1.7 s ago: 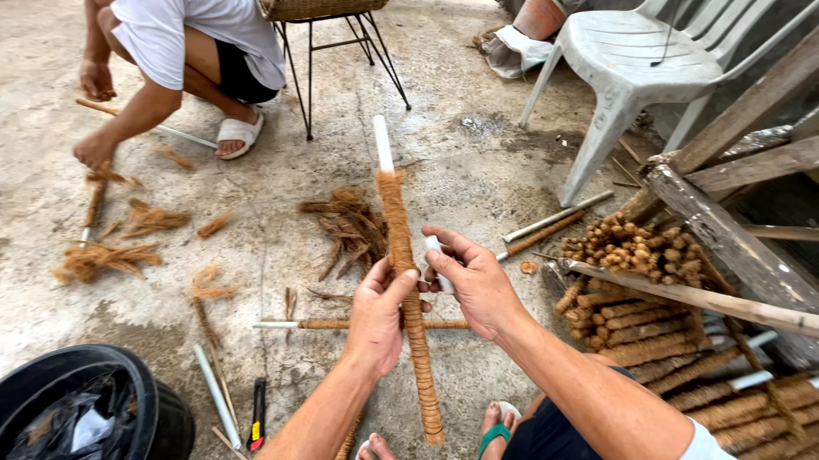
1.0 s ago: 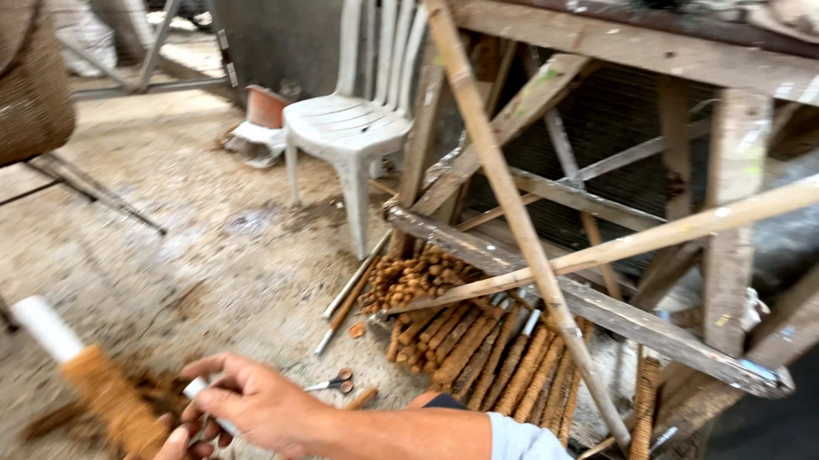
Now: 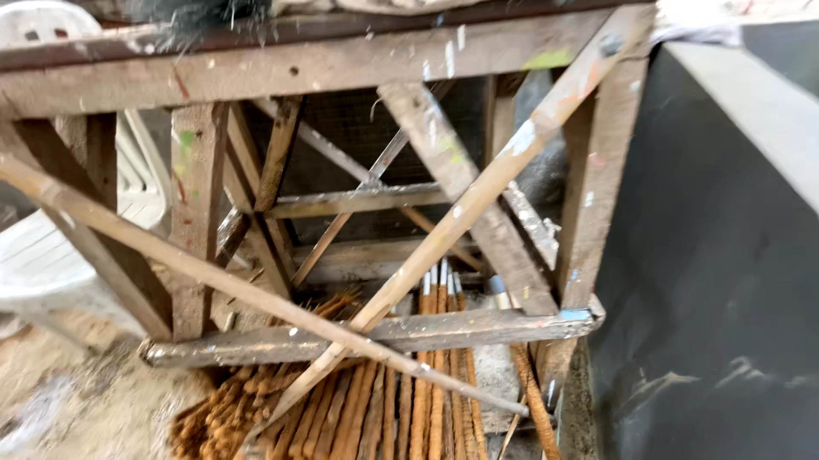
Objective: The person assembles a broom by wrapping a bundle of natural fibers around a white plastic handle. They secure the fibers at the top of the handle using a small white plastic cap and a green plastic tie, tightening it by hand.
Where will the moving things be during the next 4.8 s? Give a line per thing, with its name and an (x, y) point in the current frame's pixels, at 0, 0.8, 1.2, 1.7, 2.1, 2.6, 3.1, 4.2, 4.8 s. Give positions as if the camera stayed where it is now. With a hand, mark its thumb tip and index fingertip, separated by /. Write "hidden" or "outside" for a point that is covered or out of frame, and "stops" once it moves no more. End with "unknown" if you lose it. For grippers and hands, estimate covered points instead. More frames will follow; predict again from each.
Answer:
fiber-wrapped white plastic pole: hidden (232, 292) (235, 319) (238, 366) (255, 362) (258, 371) (243, 366) (251, 358) (253, 353)
small white tube spool with black thread: hidden (285, 304) (287, 316) (302, 351) (320, 350) (326, 346) (309, 348) stops
left hand: (67, 431)/(64, 418) (242, 300)/(244, 286) (235, 321)/(252, 306) (233, 369)/(249, 351) (271, 368)/(268, 347) (271, 372)/(265, 345) (265, 374)/(256, 348) (264, 371)/(260, 349) (269, 374)/(265, 351)
right hand: (107, 393)/(102, 377) (270, 291)/(273, 265) (282, 302)/(275, 277) (298, 340)/(288, 316) (311, 345)/(305, 309) (309, 343)/(304, 307) (291, 352)/(285, 322) stops

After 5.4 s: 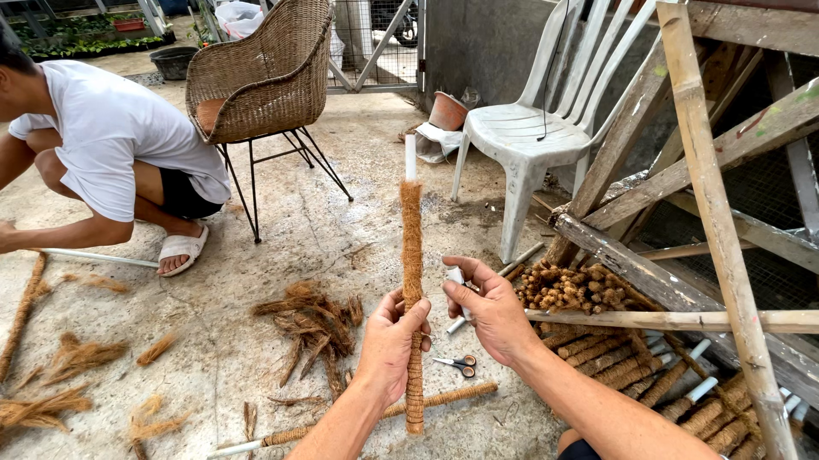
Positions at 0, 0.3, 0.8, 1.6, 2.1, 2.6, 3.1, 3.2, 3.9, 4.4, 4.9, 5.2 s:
small white tube spool with black thread: (459, 290) (458, 290) (454, 289) (455, 288) (456, 290) (453, 289) (457, 296) (455, 292) (455, 295) (448, 292) (441, 297) (439, 302)
right hand: (449, 284)/(442, 260) (460, 277)/(449, 255) (459, 279)/(448, 258) (443, 292)/(438, 266) (442, 294)/(436, 268) (444, 291)/(437, 266) (447, 292)/(438, 269) (443, 294)/(438, 269) (450, 285)/(442, 260) (436, 297)/(433, 276) (434, 296)/(425, 279) (436, 291)/(425, 271)

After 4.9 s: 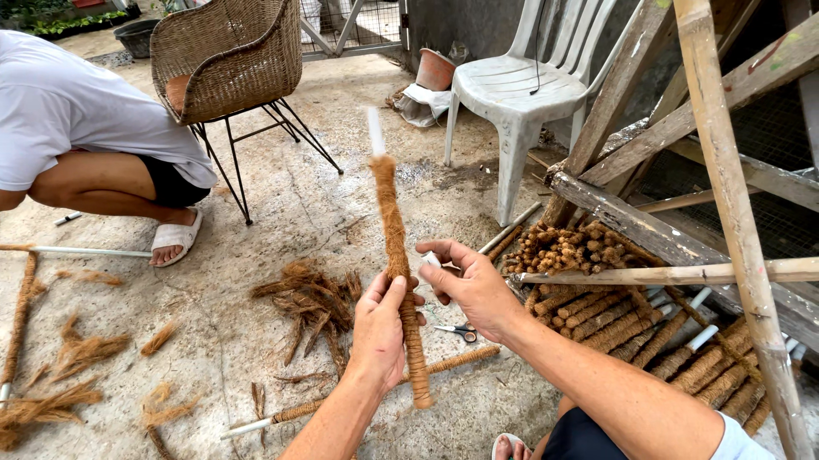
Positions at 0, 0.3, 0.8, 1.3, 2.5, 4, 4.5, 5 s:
fiber-wrapped white plastic pole: (398, 257) (400, 255) (402, 251) (398, 254) (400, 253) hidden hidden (442, 229)
small white tube spool with black thread: (434, 268) (432, 274) (437, 264) (434, 261) (443, 258) (491, 240) (511, 243) (512, 252)
right hand: (426, 267)/(416, 249) (428, 262)/(416, 242) (426, 261)/(419, 235) (421, 267)/(415, 243) (428, 263)/(427, 235) (489, 245)/(478, 227) (507, 254)/(499, 229) (496, 260)/(488, 238)

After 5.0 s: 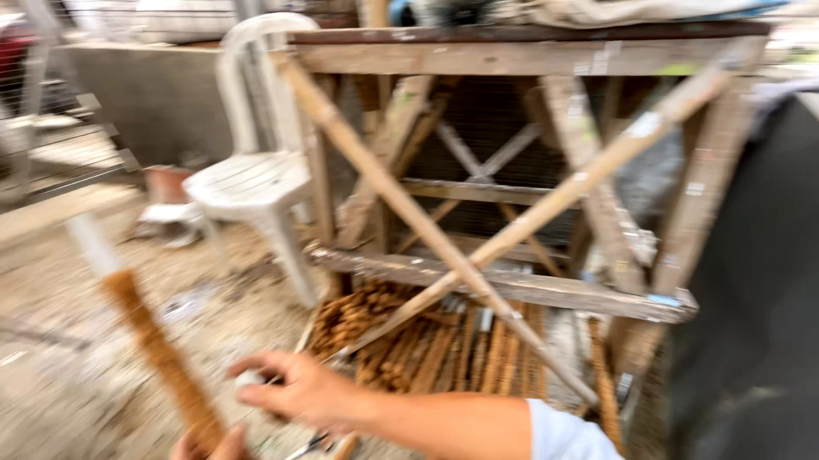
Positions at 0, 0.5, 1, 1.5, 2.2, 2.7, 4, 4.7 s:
fiber-wrapped white plastic pole: (182, 390) (133, 416) (145, 412) (141, 404) (147, 387) (140, 394) (156, 386) (146, 380)
small white tube spool with black thread: (256, 379) (220, 423) (228, 405) (227, 408) (217, 410) (222, 407) (219, 406) (214, 414)
left hand: (233, 425)/(214, 409) outside/(181, 438) (199, 446)/(202, 429) (210, 443)/(209, 425) (209, 444)/(190, 429) (210, 445)/(188, 433) (214, 446)/(189, 440) (200, 448)/(190, 437)
right hand: (238, 401)/(224, 380) (209, 408)/(191, 390) (215, 392)/(199, 373) (204, 411)/(193, 383) (202, 409)/(188, 378) stops

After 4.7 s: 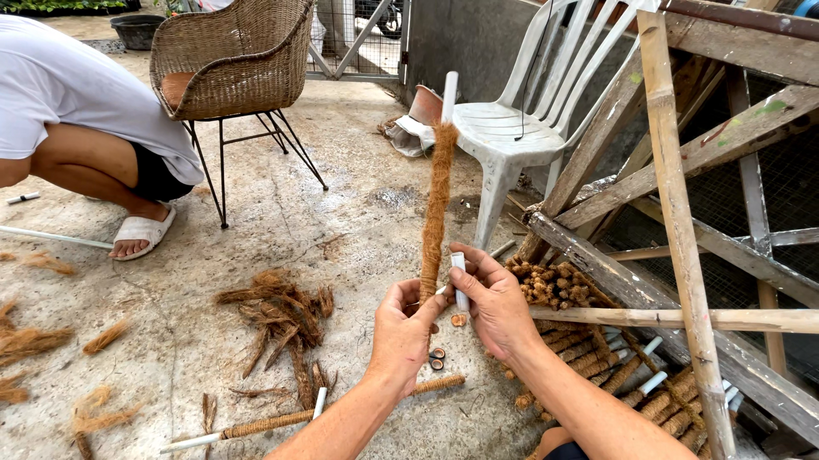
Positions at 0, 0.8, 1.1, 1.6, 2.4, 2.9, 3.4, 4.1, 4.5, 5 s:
fiber-wrapped white plastic pole: (434, 227) (438, 216) (434, 224) (441, 225) (441, 239) (435, 249) (434, 253) (398, 316) (404, 331) (398, 364)
small white tube spool with black thread: (459, 280) (460, 276) (463, 276) (464, 275) (461, 274) (459, 277) (459, 274) (427, 279) (438, 286) (446, 280)
left hand: (441, 295)/(432, 284) (433, 291)/(446, 285) (451, 298)/(432, 288) (439, 287)/(442, 284) (444, 294)/(434, 294) (425, 289)/(433, 281) (432, 294)/(430, 292) (395, 315)/(406, 301) (409, 307)/(403, 298) (415, 306)/(415, 310)
right hand: (456, 272)/(452, 247) (465, 265)/(456, 242) (451, 275)/(451, 248) (458, 266)/(455, 242) (451, 274)/(450, 250) (458, 265)/(445, 245) (449, 274)/(442, 251) (425, 280)/(410, 279) (437, 277)/(421, 262) (437, 281)/(432, 257)

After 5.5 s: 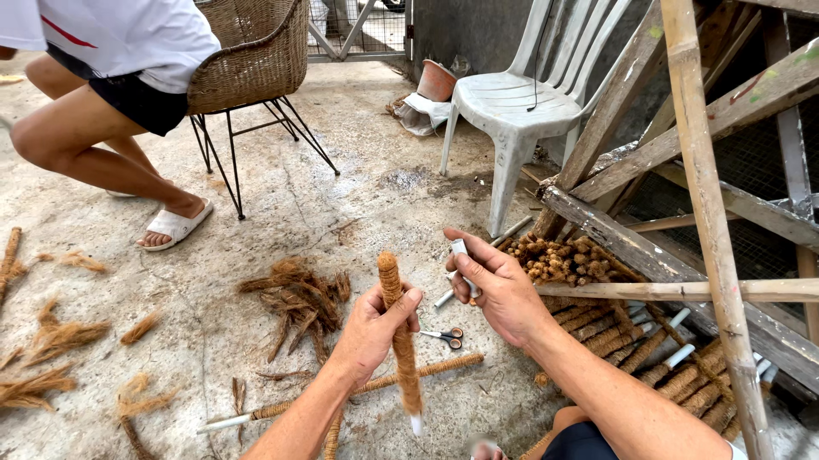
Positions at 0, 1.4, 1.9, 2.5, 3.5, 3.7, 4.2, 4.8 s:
fiber-wrapped white plastic pole: (402, 340) (386, 347) (408, 357) (417, 354) (445, 315) (444, 311) (464, 309) (460, 283)
small white tube spool with black thread: (465, 266) (451, 293) (438, 286) (418, 268) (354, 267) (360, 263) (385, 290) (415, 316)
left hand: (416, 295)/(419, 299) (404, 294)/(404, 307) (389, 281)/(422, 282) (422, 285)/(440, 269) (352, 270)/(366, 259) (363, 272)/(371, 263) (384, 294)/(381, 293) (408, 326)/(412, 314)
right hand: (460, 261)/(447, 234) (444, 277)/(425, 263) (439, 281)/(422, 255) (427, 279)/(414, 246) (417, 310)/(411, 292) (420, 311)/(417, 292) (432, 305)/(428, 281) (441, 281)/(436, 246)

